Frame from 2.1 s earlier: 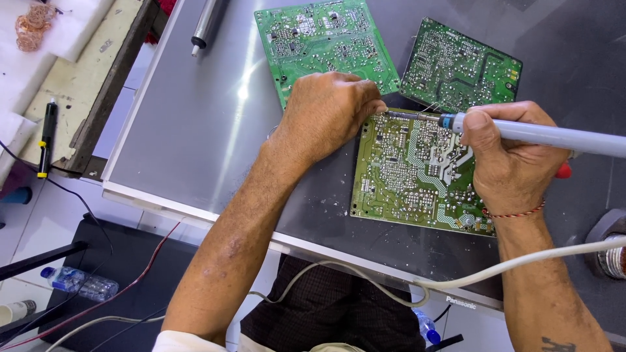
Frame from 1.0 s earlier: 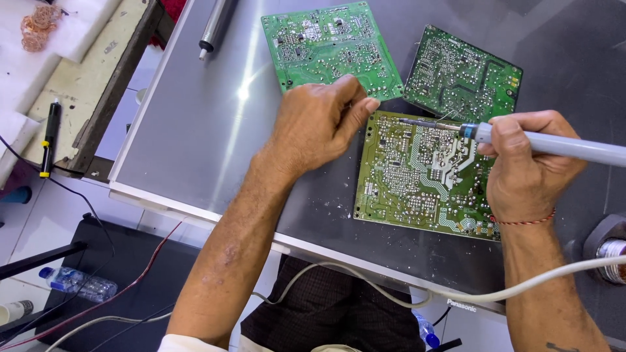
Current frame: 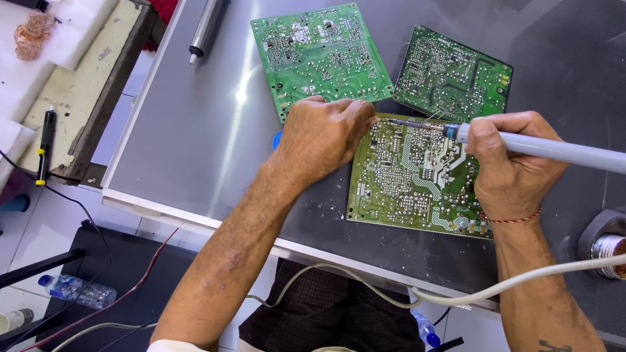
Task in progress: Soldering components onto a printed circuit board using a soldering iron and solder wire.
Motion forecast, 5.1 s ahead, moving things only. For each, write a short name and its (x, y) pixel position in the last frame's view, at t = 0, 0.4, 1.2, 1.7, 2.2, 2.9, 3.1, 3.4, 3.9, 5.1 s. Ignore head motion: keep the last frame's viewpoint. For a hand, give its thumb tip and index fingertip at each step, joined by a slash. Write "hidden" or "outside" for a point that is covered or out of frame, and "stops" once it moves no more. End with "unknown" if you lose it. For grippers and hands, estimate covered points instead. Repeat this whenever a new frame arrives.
thin silver solder wire: (377, 118) (378, 118) (379, 118) (380, 118) (380, 120) (380, 120) (380, 119) (380, 120) (382, 119) (332, 136)
left hand: (374, 118)/(364, 118) (376, 117)/(364, 120) (379, 118)/(365, 124) (380, 120)/(366, 123) (380, 120)/(366, 123) (380, 119)/(366, 125) (380, 118)/(366, 124) (377, 117)/(366, 123) (380, 117)/(368, 123) (317, 143)/(326, 143)
right hand: (483, 119)/(479, 132) (476, 121)/(473, 130) (474, 120)/(471, 127) (474, 120)/(471, 129) (474, 122)/(470, 127) (472, 124)/(469, 128) (475, 122)/(471, 129) (471, 123)/(469, 129) (472, 123)/(470, 129) (493, 119)/(490, 125)

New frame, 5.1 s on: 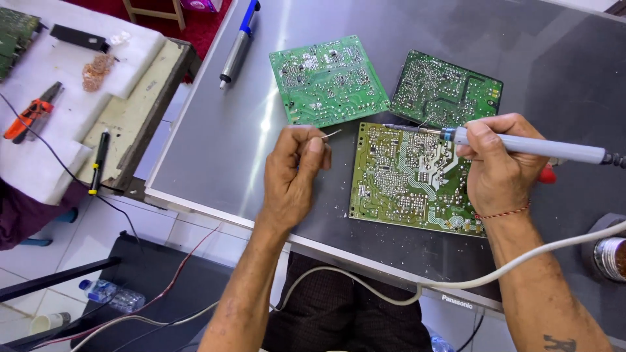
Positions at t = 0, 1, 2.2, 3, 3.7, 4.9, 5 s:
grey-blue soldering iron: (494, 142) (485, 151) (477, 151) stops
thin silver solder wire: (329, 136) (357, 142) stops
left hand: (316, 141)/(324, 142) (359, 146)/(351, 143) (358, 149)/(352, 147) stops
right hand: (475, 124)/(473, 129) (451, 134)/(447, 143) (442, 135)/(441, 143) stops

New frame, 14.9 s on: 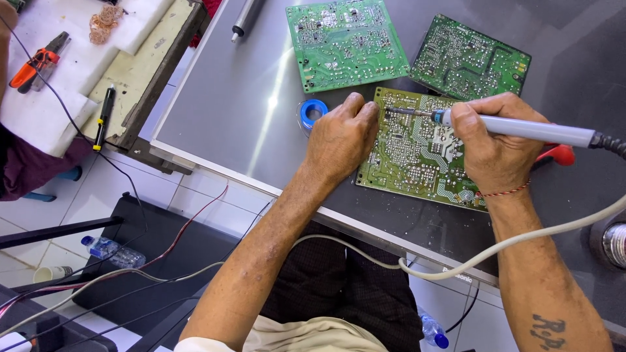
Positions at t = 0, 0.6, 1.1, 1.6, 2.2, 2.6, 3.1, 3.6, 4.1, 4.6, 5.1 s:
grey-blue soldering iron: (496, 124) (497, 124) (535, 108) (560, 107) (564, 110) outside outside outside outside outside outside
thin silver solder wire: (379, 107) (376, 104) (364, 93) (337, 82) (340, 89) (353, 90) (357, 94) stops
left hand: (378, 115)/(367, 118) (374, 113)/(370, 109) (357, 105)/(357, 101) (344, 95)/(345, 90) (348, 95)/(349, 101) (350, 98)/(350, 101) stops
right hand: (461, 104)/(461, 114) (464, 102)/(463, 112) (524, 99)/(528, 108) (544, 96)/(549, 103) (543, 90)/(540, 100) (618, 134)/(618, 140) outside outside outside outside outside

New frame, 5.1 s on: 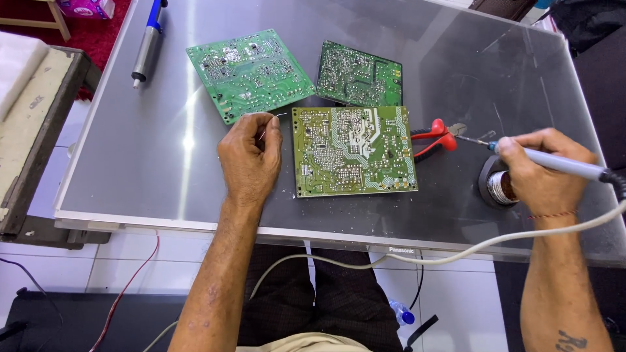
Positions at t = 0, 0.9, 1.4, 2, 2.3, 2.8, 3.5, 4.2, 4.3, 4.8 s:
grey-blue soldering iron: (533, 155) (558, 176) (506, 163) (509, 171) (480, 139) (452, 109) (446, 106) (444, 121) (449, 122) (442, 126)
thin silver solder wire: (275, 116) (276, 115) (275, 116) (280, 116) (285, 114) (301, 111) (296, 101) (348, 129) (350, 132) (355, 136)
left hand: (274, 121)/(275, 125) (274, 120)/(275, 125) (274, 120)/(275, 123) (279, 121)/(280, 123) (282, 119)/(281, 123) (292, 118)/(299, 124) (292, 108)/(298, 114) (342, 127)/(348, 134) (342, 130)/(347, 137) (346, 130)/(344, 139)
right hand: (508, 137)/(512, 140) (542, 161)/(546, 165) (493, 151)/(493, 147) (518, 177)/(499, 159) (481, 129)/(479, 135) (452, 89)/(456, 105) (447, 97)/(441, 102) (440, 108)/(437, 114) (443, 110)/(441, 117) (434, 112)/(440, 118)

